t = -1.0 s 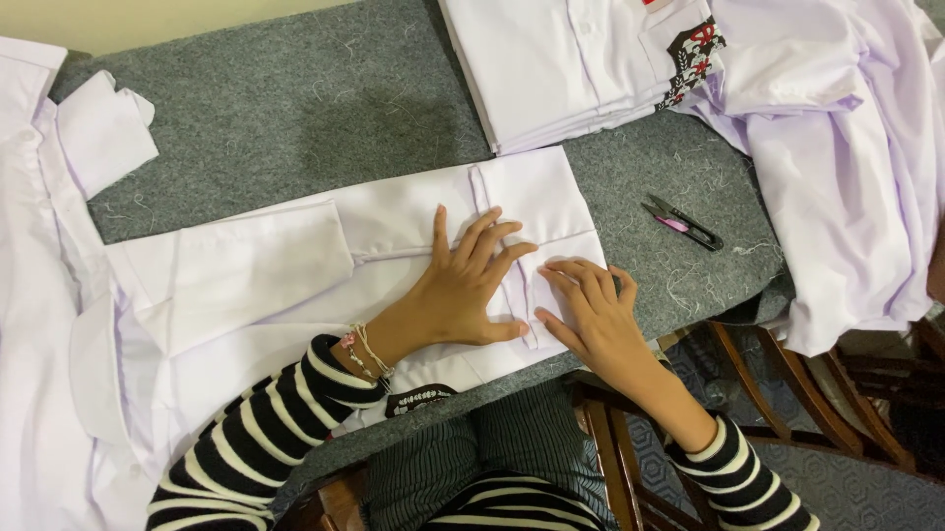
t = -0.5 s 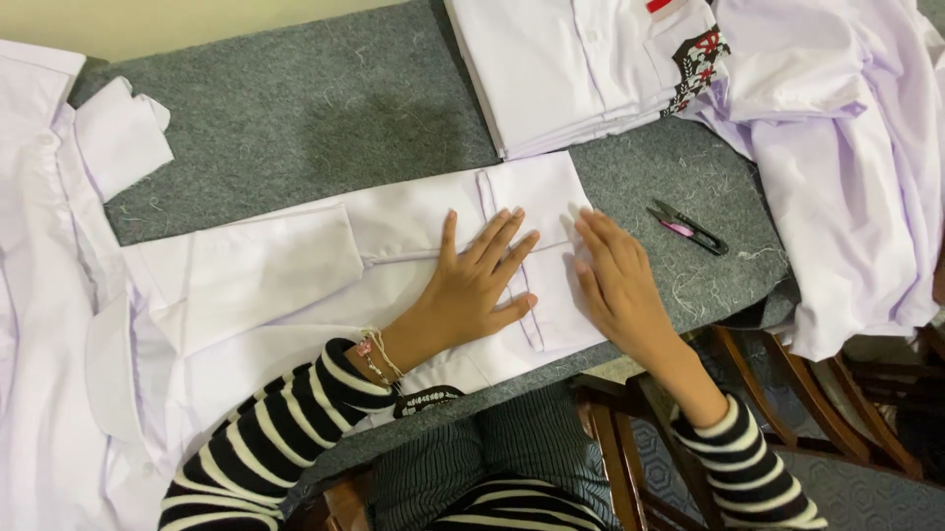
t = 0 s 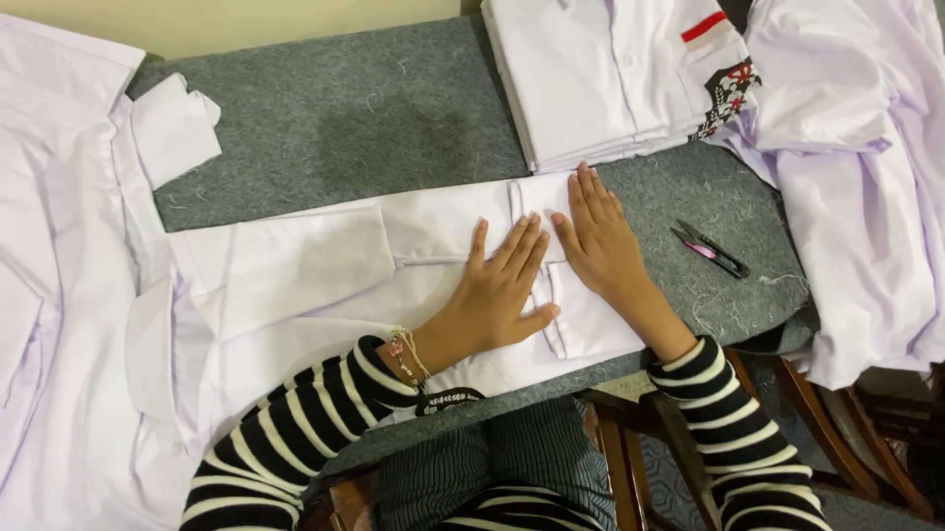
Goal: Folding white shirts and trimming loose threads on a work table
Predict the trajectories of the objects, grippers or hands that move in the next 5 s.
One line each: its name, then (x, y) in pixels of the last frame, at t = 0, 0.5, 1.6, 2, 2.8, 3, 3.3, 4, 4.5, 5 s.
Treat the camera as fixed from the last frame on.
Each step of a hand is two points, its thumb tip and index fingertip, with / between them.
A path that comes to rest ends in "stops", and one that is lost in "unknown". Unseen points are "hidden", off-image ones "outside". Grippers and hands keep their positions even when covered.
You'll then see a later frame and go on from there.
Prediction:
left hand: (558, 307)/(546, 235) (559, 310)/(542, 240) (554, 312)/(548, 235) (554, 292)/(552, 237) (559, 279)/(554, 225) (575, 235)/(568, 179) (561, 240)/(542, 191) (559, 243)/(555, 190) (563, 243)/(545, 190) (567, 240)/(548, 189)
right hand: (553, 218)/(570, 180) (539, 222)/(512, 202) (549, 334)/(561, 272) (556, 326)/(548, 276) (568, 241)/(572, 199) (579, 214)/(586, 172) (564, 222)/(578, 182) (557, 224)/(551, 185) (567, 243)/(577, 198) (556, 345)/(575, 283)

